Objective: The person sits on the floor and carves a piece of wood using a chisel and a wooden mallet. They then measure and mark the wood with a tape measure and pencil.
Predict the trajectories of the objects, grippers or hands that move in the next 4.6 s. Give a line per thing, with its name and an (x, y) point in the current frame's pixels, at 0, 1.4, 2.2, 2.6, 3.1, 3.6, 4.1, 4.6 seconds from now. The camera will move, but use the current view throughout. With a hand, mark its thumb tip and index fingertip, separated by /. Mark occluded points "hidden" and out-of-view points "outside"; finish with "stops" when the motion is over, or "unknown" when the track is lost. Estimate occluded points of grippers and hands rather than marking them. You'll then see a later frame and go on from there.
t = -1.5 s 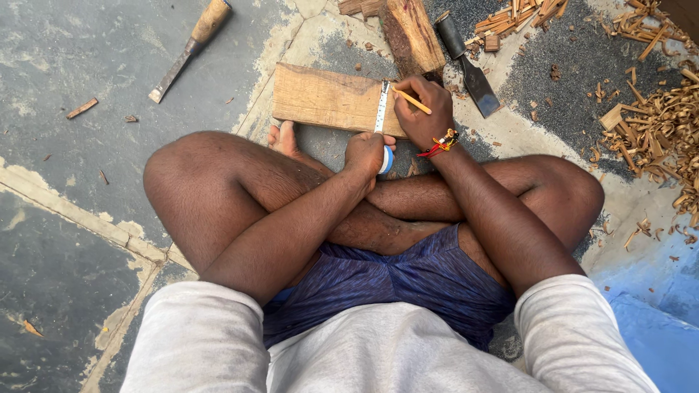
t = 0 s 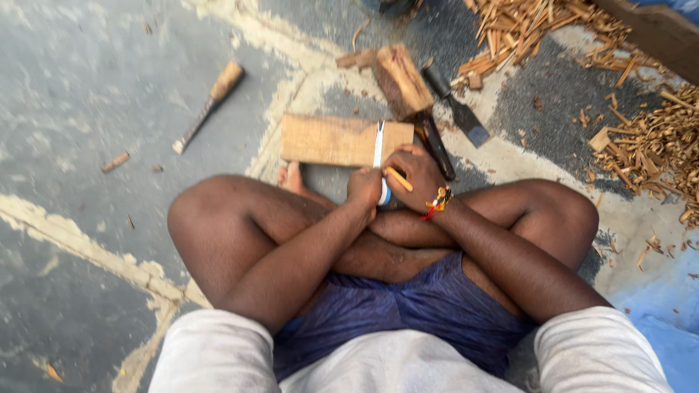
blue and white tape measure: (383, 190) (368, 149) (362, 121) (366, 121) (362, 116) (362, 117) (364, 135) (363, 133)
yellow pencil: (400, 179) (470, 123) (432, 128) (431, 122) (421, 126) (416, 129) (421, 143) (413, 145)
left hand: (380, 171)/(383, 177) (370, 120)/(377, 132) (361, 120)/(354, 121) (359, 117)/(358, 119) (353, 112)/(352, 113) (350, 114)/(352, 113) (357, 127)/(354, 127) (350, 128)/(353, 122)
right hand: (388, 175)/(388, 169) (449, 108)/(441, 102) (410, 129)/(410, 113) (415, 121)/(416, 117) (412, 121)/(415, 117) (407, 122)/(412, 120) (411, 138)/(415, 137) (405, 139)/(411, 137)

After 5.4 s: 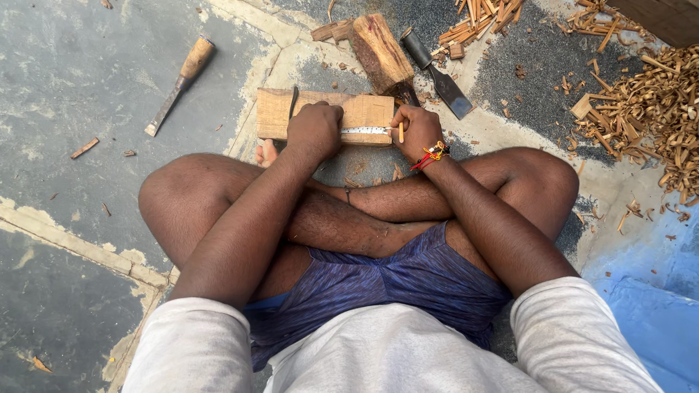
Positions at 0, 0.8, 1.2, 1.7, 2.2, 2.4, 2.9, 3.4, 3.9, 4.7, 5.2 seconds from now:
flat wooden block: (325, 116) (325, 116) (325, 116) (325, 116) (335, 122) (333, 121) (325, 92) (318, 84) stops
blue and white tape measure: (344, 131) (342, 134) (344, 135) (332, 149) (323, 128) (325, 128) (328, 91) (311, 127) (310, 138) (318, 134) (317, 134)
yellow pencil: (401, 132) (396, 134) (394, 138) (425, 107) (383, 125) (383, 121) (359, 144) (397, 115) (374, 122) (373, 124) (395, 120)
left hand: (333, 128)/(335, 122) (330, 130)/(334, 124) (332, 130)/(337, 123) (336, 121)/(335, 121) (317, 98)/(315, 96) (317, 98)/(315, 96) (319, 89)/(317, 89) (296, 133)/(299, 127) (302, 138)/(300, 132) (303, 143)/(306, 135) (304, 144)/(305, 135)
right hand: (391, 133)/(397, 128) (389, 135)/(393, 132) (388, 135)/(392, 132) (406, 96)/(411, 102) (370, 154)/(374, 107) (363, 172)/(378, 119) (341, 153)/(371, 109) (379, 114)/(379, 113) (358, 120)/(364, 117) (354, 126)/(361, 121) (370, 110)/(363, 114)

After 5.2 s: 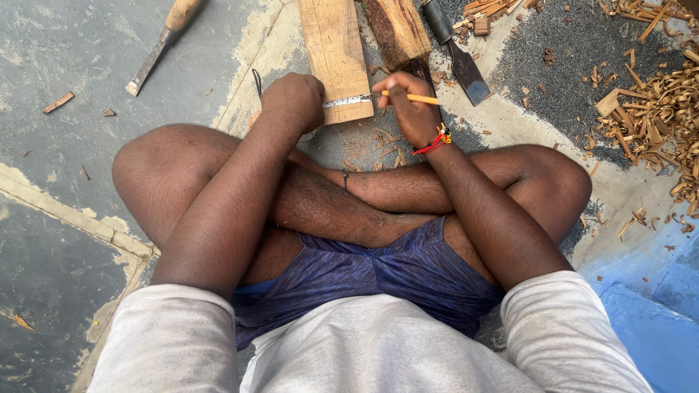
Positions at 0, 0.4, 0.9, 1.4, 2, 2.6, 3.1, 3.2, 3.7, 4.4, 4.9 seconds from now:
blue and white tape measure: (325, 105) (325, 106) (322, 110) (322, 111) (324, 111) (322, 110) (322, 110) (323, 110) (323, 111) (330, 105) (362, 71)
yellow pencil: (413, 97) (396, 102) (391, 104) (391, 105) (391, 103) (390, 103) (390, 102) (390, 103) (390, 102) (431, 88) (395, 97)
left hand: (310, 114)/(312, 104) (311, 114)/(306, 102) (312, 111)/(303, 95) (313, 113)/(304, 96) (313, 113)/(303, 97) (312, 113)/(303, 97) (312, 112)/(303, 98) (312, 112)/(303, 97) (312, 113)/(303, 98) (327, 82)/(330, 89) (355, 62)/(356, 55)
right hand: (387, 83)/(378, 87) (371, 102)/(376, 101) (367, 106)/(373, 103) (368, 107)/(373, 105) (370, 105)/(373, 104) (367, 105)/(372, 105) (368, 104)/(371, 104) (369, 103)/(371, 103) (367, 104)/(371, 104) (407, 58)/(396, 54) (372, 93)/(365, 68)

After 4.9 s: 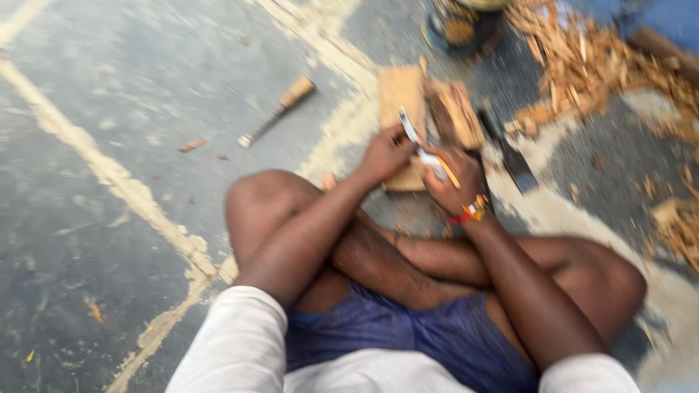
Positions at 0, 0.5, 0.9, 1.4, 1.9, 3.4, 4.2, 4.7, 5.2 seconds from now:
blue and white tape measure: (423, 150) (407, 161) (401, 172) (402, 172) (403, 172) (397, 176) (391, 178) stops
yellow pencil: (449, 172) (440, 180) (427, 183) (431, 183) (433, 185) (434, 176) (422, 177) stops
left hand: (417, 143)/(419, 137) (390, 160)/(385, 156) (376, 175)/(372, 167) (376, 173)/(371, 162) (383, 176)/(373, 160) (375, 185)/(369, 168) stops
right hand: (430, 166)/(428, 147) (436, 175)/(426, 159) (434, 181)/(418, 168) (435, 184)/(418, 168) (435, 191)/(422, 170) (414, 166)/(413, 161) (405, 175)/(406, 173) stops

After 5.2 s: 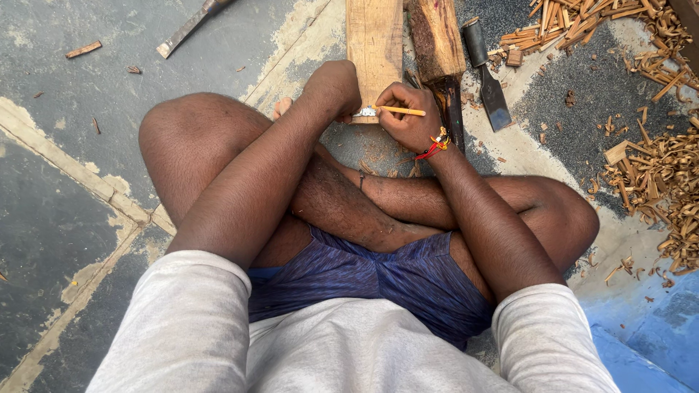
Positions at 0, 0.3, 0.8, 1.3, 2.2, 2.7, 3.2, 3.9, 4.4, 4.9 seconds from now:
flat wooden block: (375, 49) (375, 49) (375, 49) (375, 49) (375, 49) (375, 49) (379, 71) (379, 99) (386, 90) (386, 90)
blue and white tape measure: (364, 111) (365, 112) (366, 113) (368, 111) (402, 108) (414, 72) (372, 29) (380, 41) (392, 62) hidden
yellow pencil: (401, 110) (401, 110) (402, 112) (423, 100) (422, 115) (438, 93) (386, 105) (402, 86) (507, 69) (426, 93)
left hand: (345, 117)/(340, 100) (345, 119)/(339, 98) (345, 121)/(340, 99) (346, 116)/(341, 98) (365, 97)/(356, 93) (424, 68)/(408, 80) (392, 28)/(372, 33) (397, 38)/(369, 50) (412, 60)/(388, 65) (422, 71)/(391, 80)
right hand: (381, 109)/(382, 108) (381, 109)/(383, 107) (382, 109)/(382, 108) (398, 92)/(395, 91) (403, 115)/(407, 98) (411, 81)/(426, 69) (354, 109)/(403, 67) (417, 131)/(392, 83) (522, 63)/(508, 31) (418, 75)/(422, 69)

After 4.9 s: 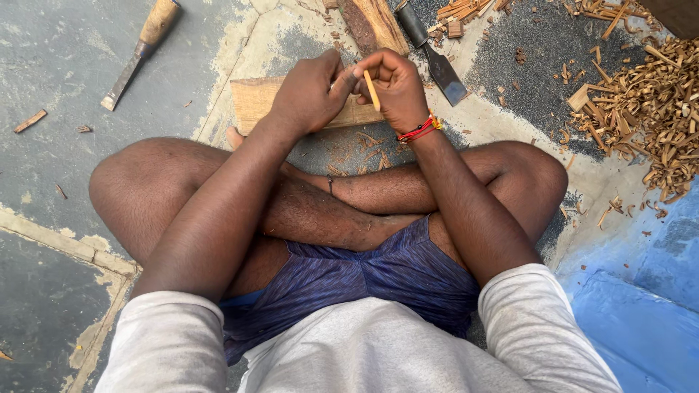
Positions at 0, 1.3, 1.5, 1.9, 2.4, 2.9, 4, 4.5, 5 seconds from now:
blue and white tape measure: hidden (329, 89) (333, 88) (336, 86) (337, 83) (337, 86) (338, 88) (340, 87) (346, 90)
yellow pencil: (371, 90) (396, 82) stops
left hand: (359, 70)/(334, 85) (317, 88)/(309, 82) (318, 82)/(316, 83) (320, 78)/(319, 78) (324, 79)/(319, 77) (321, 77)/(319, 78) (328, 79)/(322, 80) (320, 85)/(320, 72) (346, 105)/(329, 73)
right hand: (358, 74)/(361, 68) (385, 81)/(386, 84) (385, 78)/(385, 83) (381, 75)/(383, 74) (378, 76)/(384, 77) (380, 78)/(385, 79) stops

